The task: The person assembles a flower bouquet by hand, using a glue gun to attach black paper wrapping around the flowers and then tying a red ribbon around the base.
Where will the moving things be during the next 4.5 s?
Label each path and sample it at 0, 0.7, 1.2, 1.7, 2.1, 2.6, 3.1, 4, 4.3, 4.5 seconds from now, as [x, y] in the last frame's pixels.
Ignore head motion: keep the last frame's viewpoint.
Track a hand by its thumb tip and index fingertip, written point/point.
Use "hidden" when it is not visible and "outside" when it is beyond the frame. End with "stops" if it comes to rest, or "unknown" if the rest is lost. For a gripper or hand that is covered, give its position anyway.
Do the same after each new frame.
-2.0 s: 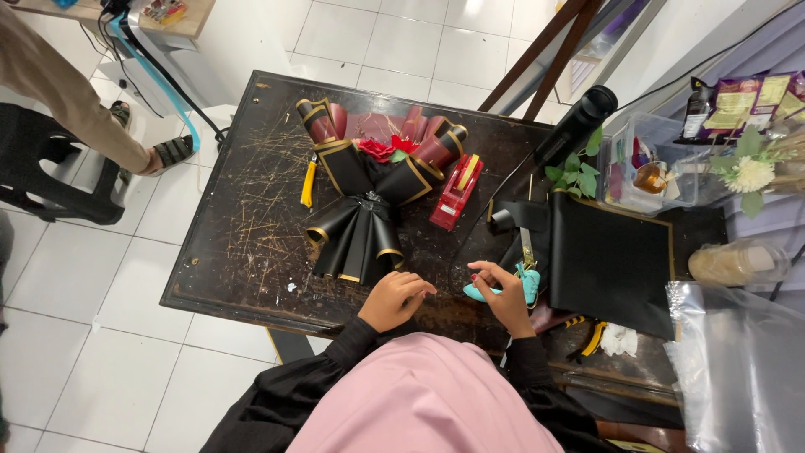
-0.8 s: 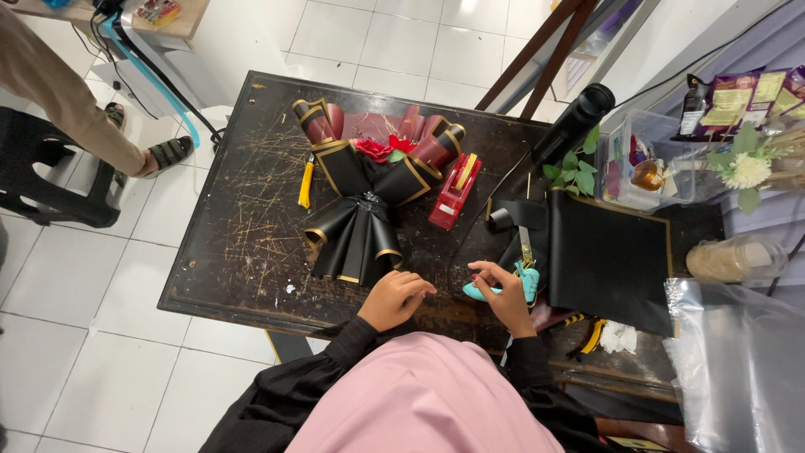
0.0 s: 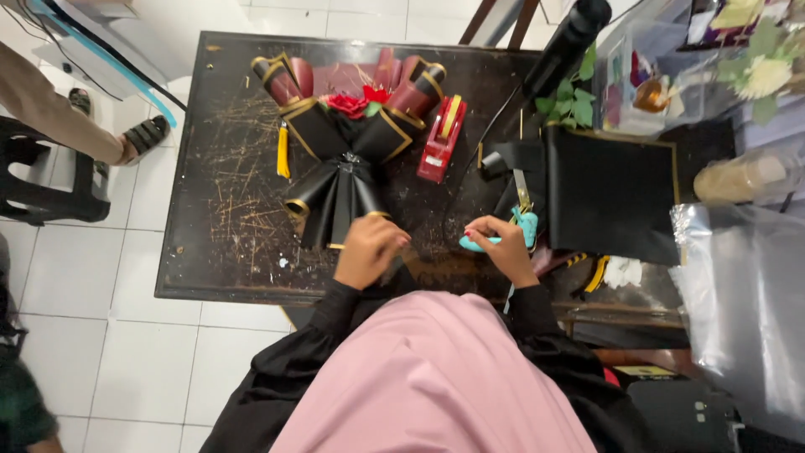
flower bouquet in black and pink wrapping: [348, 142] [348, 142] [350, 166] [359, 140] [367, 132] [372, 130] [381, 147] [338, 126] [362, 137] [372, 139]
left hand: [408, 240]/[407, 243] [276, 176]/[307, 174] [338, 204]/[329, 208] [343, 205]/[331, 189] [340, 204]/[335, 180] [358, 214]/[335, 178] [371, 219]/[346, 188] [340, 231]/[239, 181] [369, 219]/[346, 199] [368, 218]/[324, 192]
right hand: [465, 233]/[466, 229] [378, 188]/[378, 170] [365, 190]/[382, 187] [381, 203]/[392, 191] [382, 204]/[396, 187] [394, 207]/[416, 195] [452, 224]/[459, 204] [460, 97]/[471, 77] [467, 103]/[484, 94] [492, 75]/[518, 114]

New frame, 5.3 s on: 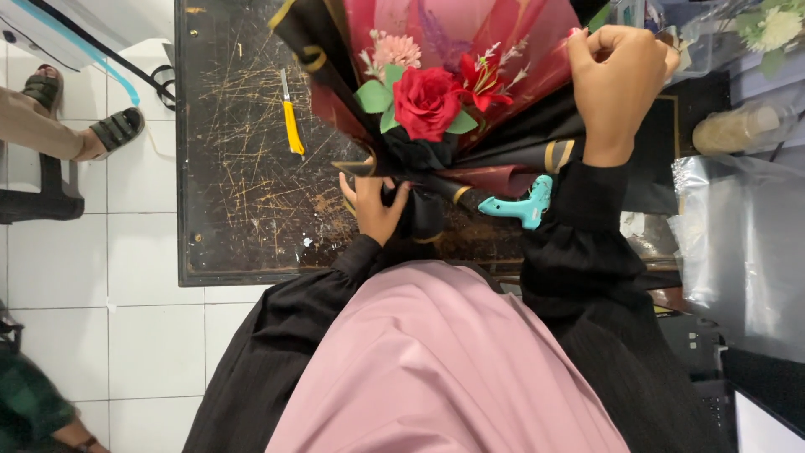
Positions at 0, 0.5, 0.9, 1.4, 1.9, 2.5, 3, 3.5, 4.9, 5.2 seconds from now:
flower bouquet in black and pink wrapping: [425, 116] [426, 117] [421, 119] [425, 116] [424, 117] [422, 118] [418, 117] [415, 115] [389, 111] [404, 111]
left hand: [404, 184]/[389, 190] [434, 205]/[390, 193] [422, 191]/[372, 167] [423, 193]/[395, 196] [418, 195]/[395, 199] [418, 194]/[394, 198] [419, 191]/[392, 194] [419, 189]/[390, 192] [412, 197]/[376, 194] [355, 198]/[361, 212]
right hand: [578, 31]/[587, 79] [572, 29]/[577, 63] [566, 36]/[573, 73] [577, 37]/[588, 66] [567, 46]/[583, 72] [576, 126]/[585, 135] [572, 173]/[567, 160] [554, 171]/[548, 177] [413, 201]/[438, 149] [432, 199]/[448, 150]

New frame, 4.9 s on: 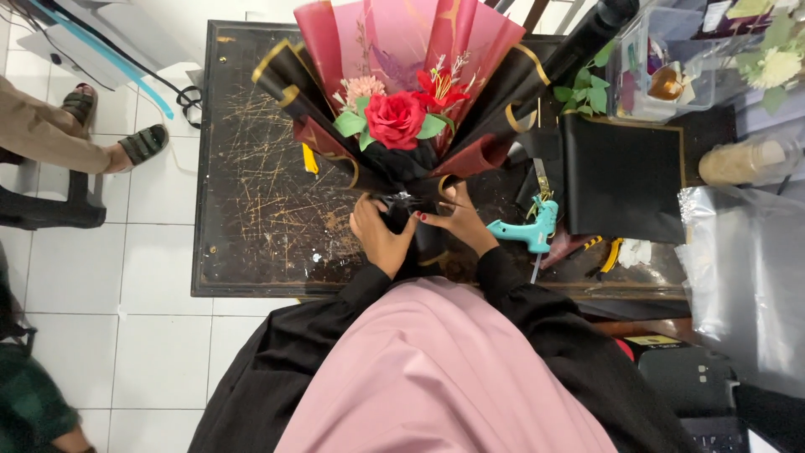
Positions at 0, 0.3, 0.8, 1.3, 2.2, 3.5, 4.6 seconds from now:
flower bouquet in black and pink wrapping: [399, 132] [413, 133] [415, 149] [408, 143] [390, 171] stops
left hand: [418, 214]/[383, 210] [362, 213]/[367, 227] [295, 74]/[282, 86] [264, 56]/[257, 50] [366, 228]/[358, 207] [333, 248]/[335, 265] [336, 237]/[340, 254]
right hand: [419, 219]/[444, 169] [438, 217]/[454, 171] [453, 224]/[460, 198] [447, 217]/[471, 163] [439, 210]/[453, 193] [408, 231]/[411, 232] [412, 218]/[412, 219]

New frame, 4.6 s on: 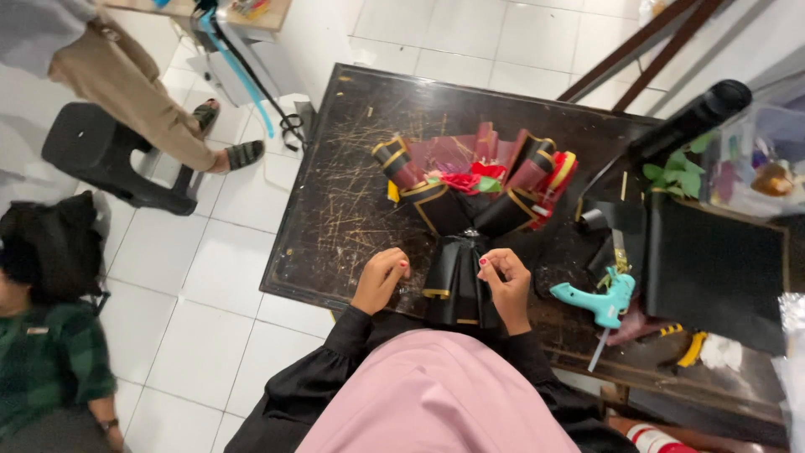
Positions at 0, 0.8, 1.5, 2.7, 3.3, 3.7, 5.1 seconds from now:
red satin ribbon: hidden hidden hidden [336, 155] [344, 170] [389, 198] [390, 204]
left hand: [409, 259]/[408, 277] [421, 255]/[414, 249] [448, 236]/[437, 253] [385, 238]/[384, 230] [400, 245]/[407, 243] [479, 280]/[492, 276] [466, 272]/[466, 269]
right hand: [483, 258]/[482, 259] [517, 299]/[516, 268] [506, 302]/[509, 271] [517, 297]/[517, 294] [527, 273]/[531, 281] [467, 275]/[463, 245] [465, 279]/[471, 269]

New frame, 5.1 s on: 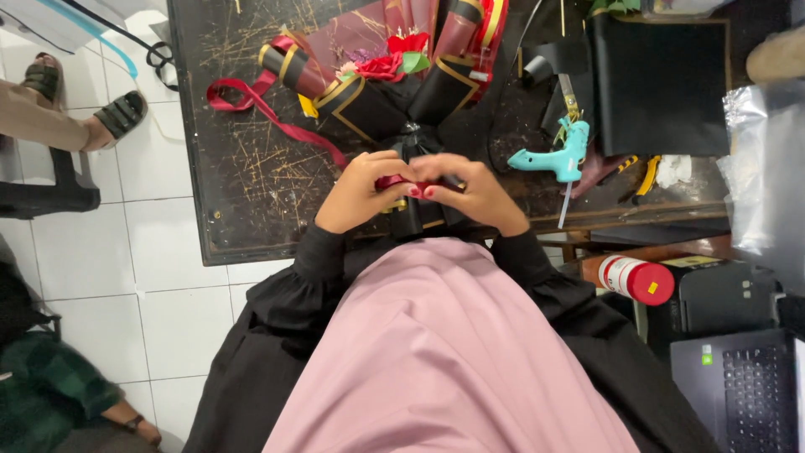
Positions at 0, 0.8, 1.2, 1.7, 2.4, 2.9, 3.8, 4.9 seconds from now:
red satin ribbon: [302, 135] [311, 155] [315, 177] [319, 193] [316, 191] [316, 189] [397, 200] [459, 186]
left hand: [418, 186]/[416, 183] [365, 220]/[362, 215] [361, 242]/[366, 238] [364, 254]/[371, 251] [364, 242]/[368, 241] [365, 247]/[369, 246] [428, 213]/[424, 213] [400, 234]/[394, 244]
right hand: [419, 194]/[422, 181] [470, 217]/[471, 210] [479, 232]/[486, 233] [479, 246]/[475, 245] [472, 242]/[464, 242] [478, 244]/[466, 246] [423, 212]/[427, 199] [525, 144]/[509, 133]

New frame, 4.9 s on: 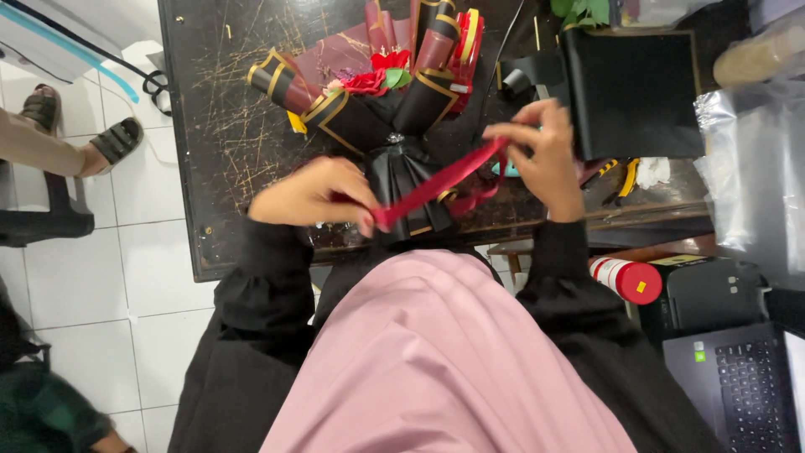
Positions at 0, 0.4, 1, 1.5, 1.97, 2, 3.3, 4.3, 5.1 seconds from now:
red satin ribbon: [440, 182] [429, 163] [418, 123] [416, 162] [437, 201] [438, 201] [474, 156] [564, 169] [571, 162]
left hand: [382, 228]/[378, 239] [424, 109]/[431, 137] [455, 118]/[482, 135] [393, 96]/[433, 73] [431, 162]/[476, 123] [432, 164]/[473, 124] [466, 137]/[493, 97] [560, 162]/[590, 161] [505, 152]/[535, 148]
right hand: [504, 143]/[488, 132] [423, 207]/[416, 191] [412, 169]/[446, 115] [436, 196]/[447, 152] [459, 163]/[448, 159] [464, 162]/[448, 160] [476, 177]/[484, 201] [557, 162]/[558, 162] [601, 173]/[623, 169]

